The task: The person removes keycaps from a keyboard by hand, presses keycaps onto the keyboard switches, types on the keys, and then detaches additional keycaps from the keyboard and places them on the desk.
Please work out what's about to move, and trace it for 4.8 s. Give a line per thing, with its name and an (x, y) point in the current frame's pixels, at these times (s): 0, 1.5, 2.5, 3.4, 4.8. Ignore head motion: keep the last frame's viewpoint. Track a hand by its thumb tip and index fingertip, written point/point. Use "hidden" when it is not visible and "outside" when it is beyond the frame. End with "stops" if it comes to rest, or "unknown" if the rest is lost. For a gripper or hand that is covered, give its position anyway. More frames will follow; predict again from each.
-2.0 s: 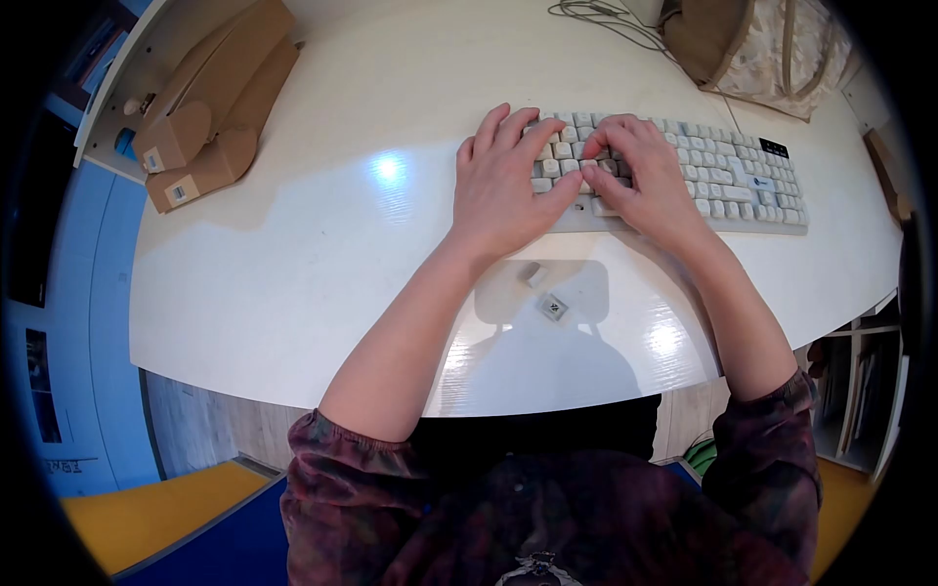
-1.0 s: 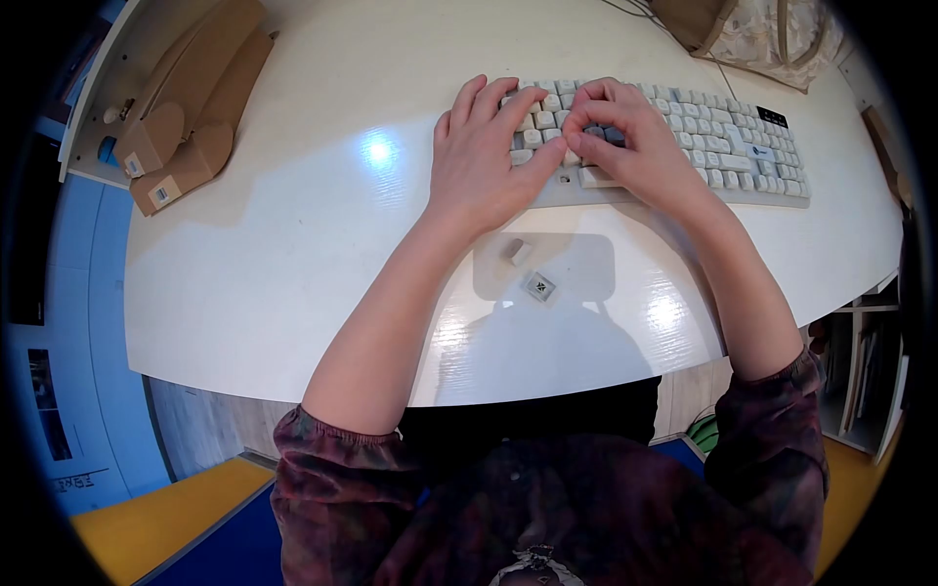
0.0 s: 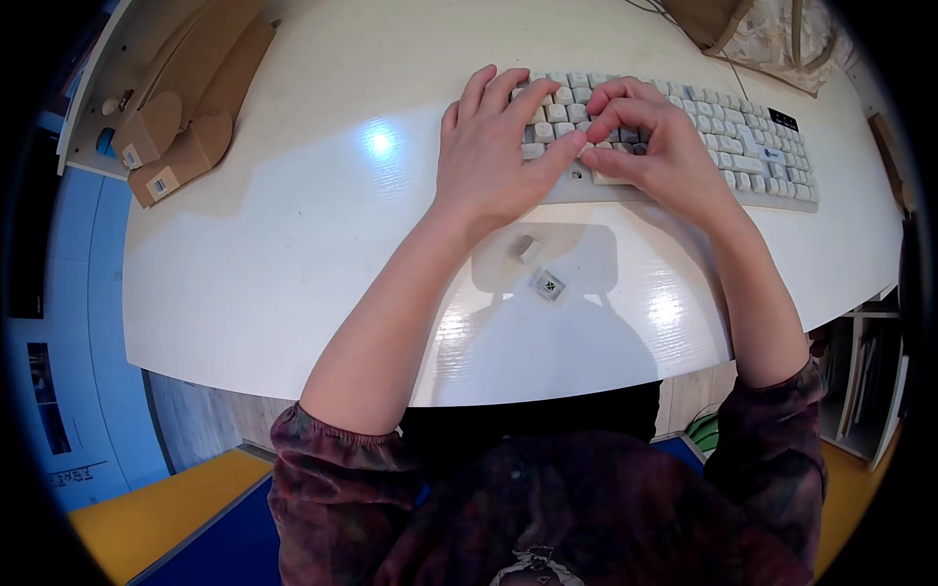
white letter keycap: (585, 149) (586, 151) (579, 150) (585, 152) (559, 152)
left hand: (574, 145)/(547, 87) (574, 149)/(549, 87) (574, 137)/(548, 89) (575, 148)/(549, 88) (508, 74)/(515, 68)
right hand: (588, 156)/(601, 143) (594, 153)/(599, 143) (592, 157)/(593, 140) (598, 151)/(594, 133) (561, 229)/(544, 194)

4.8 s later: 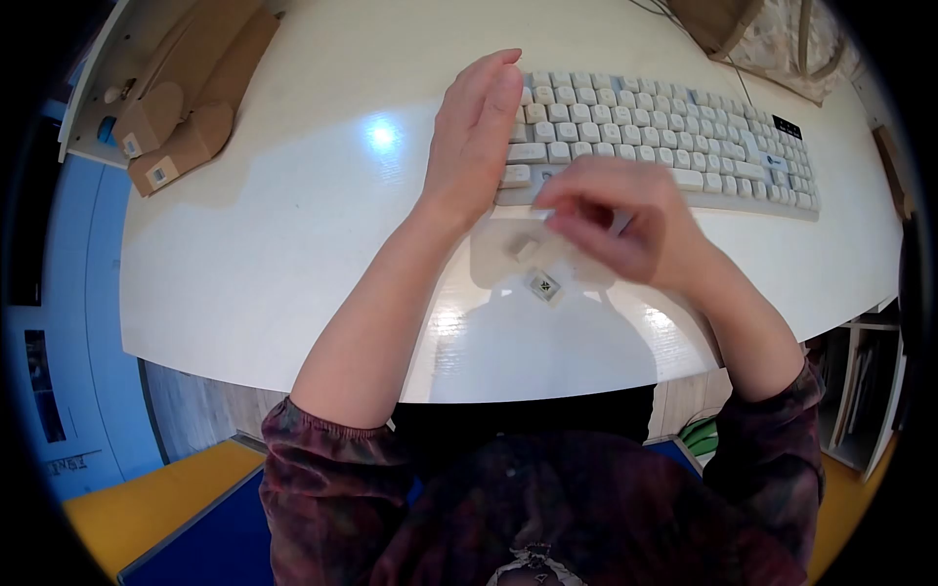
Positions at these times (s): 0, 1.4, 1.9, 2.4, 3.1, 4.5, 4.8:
wide white keycap: (523, 248) (593, 122) (591, 122) (583, 132) (547, 175) stops
left hand: (510, 70)/(517, 65) (564, 140)/(570, 110) (565, 142)/(571, 109) (561, 146)/(564, 127) (538, 173)/(532, 90) (533, 173)/(530, 93) (541, 165)/(530, 90)
right hand: (558, 229)/(543, 194) (597, 143)/(589, 104) (600, 143)/(596, 104) (597, 149)/(595, 121) (562, 186)/(564, 165) (557, 243)/(565, 215) (545, 297)/(566, 268)

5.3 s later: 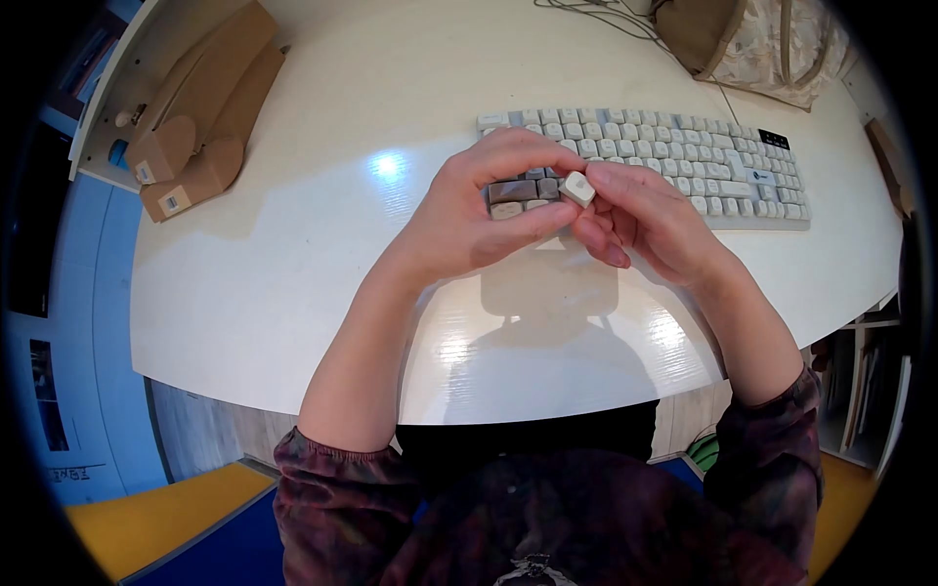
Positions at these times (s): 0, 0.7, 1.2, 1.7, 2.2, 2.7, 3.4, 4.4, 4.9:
white square keycap: (577, 189) (576, 191) (575, 196) (578, 208) (572, 175) (570, 184) (564, 196) (567, 165) (569, 165)
left hand: (561, 218)/(574, 168) (556, 208)/(565, 175) (562, 224)/(566, 187) (559, 236)/(574, 184) (565, 207)/(557, 157) (574, 209)/(576, 167) (574, 221)/(562, 181) (555, 189)/(571, 141) (549, 188)/(556, 145)
right hand: (590, 160)/(577, 215) (591, 158)/(571, 215) (587, 166)/(574, 223) (584, 168)/(584, 219) (589, 164)/(583, 189) (584, 174)/(585, 204) (581, 175)/(582, 200) (578, 191)/(576, 145) (583, 185)/(575, 148)

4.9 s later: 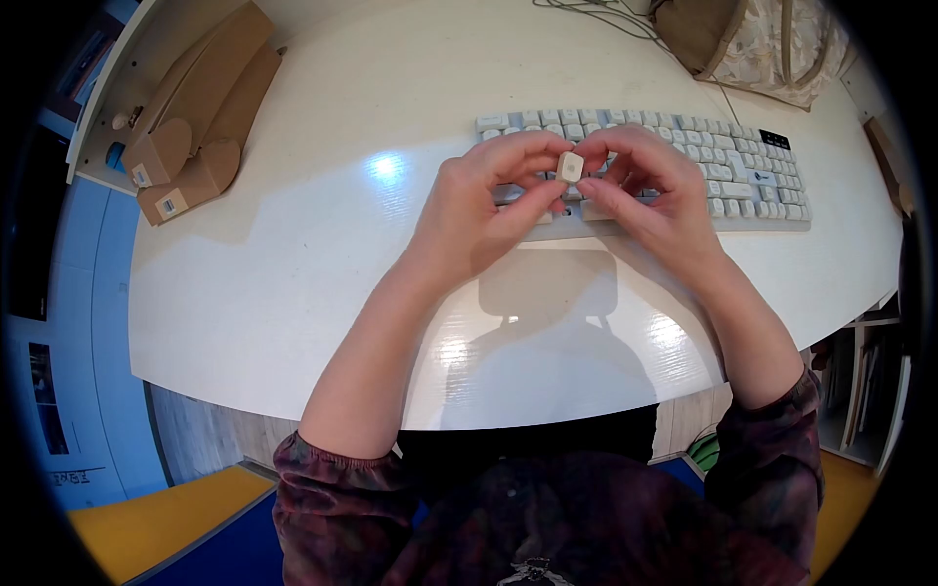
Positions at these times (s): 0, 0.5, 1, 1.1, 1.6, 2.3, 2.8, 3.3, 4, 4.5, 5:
white square keycap: (570, 167) (574, 186) (566, 210) (566, 210) (568, 212) (573, 213) (574, 211) (570, 201) (573, 211) stops
left hand: (551, 190)/(557, 146) (536, 180)/(553, 143) (531, 175)/(509, 115) (546, 194)/(522, 121) (564, 214)/(530, 133) (562, 212)/(530, 133) (564, 217)/(540, 138) (544, 187)/(539, 140) (565, 214)/(541, 136) (561, 221)/(539, 140) (532, 241)/(522, 142)
right hand: (585, 187)/(577, 149) (589, 201)/(577, 171) (579, 224)/(577, 202) (580, 223)/(577, 202) (579, 222)/(575, 207) (582, 207)/(586, 202) (582, 201)/(587, 199) (584, 211)/(581, 195) (583, 215)/(587, 206) (607, 152)/(599, 149) (652, 137)/(642, 126)

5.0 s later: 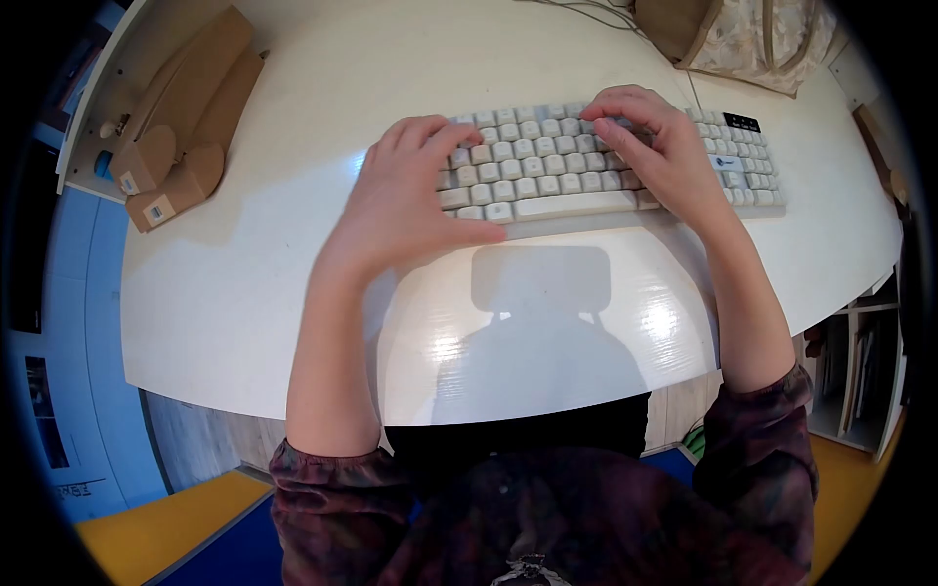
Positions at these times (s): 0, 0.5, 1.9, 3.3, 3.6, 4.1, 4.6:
white keyboard: (616, 163) (598, 164) (568, 177) stops
white function keycap: hidden hidden (553, 117) hidden (526, 125) stops
left hand: (484, 232)/(472, 137) (549, 200)/(516, 93) (551, 238)/(528, 102) (545, 239)/(524, 109) (542, 238)/(515, 106) (558, 247)/(522, 115) (559, 242)/(517, 110)
right hand: (599, 124)/(591, 113) (587, 146)/(582, 98) (561, 113)/(556, 100) (534, 122)/(535, 117) (537, 114)/(537, 111) (551, 120)/(549, 122) (551, 124)/(549, 126)

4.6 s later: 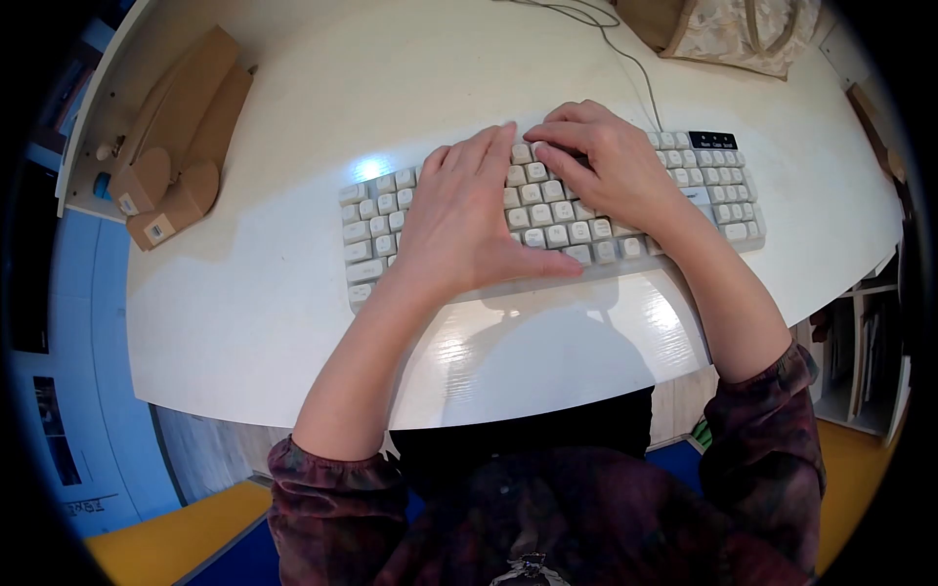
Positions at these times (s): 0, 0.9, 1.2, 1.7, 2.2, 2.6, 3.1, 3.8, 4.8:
white function keycap: (522, 152) (537, 156) (535, 156) (533, 154) (535, 155) (533, 156) (529, 157) hidden (507, 138)
left hand: (555, 262)/(511, 133) (566, 274)/(531, 144) (566, 272)/(521, 137) (567, 271)/(519, 135) (569, 276)/(512, 132) (570, 275)/(514, 130) (569, 273)/(513, 130) (559, 258)/(529, 151) (500, 167)/(479, 156)

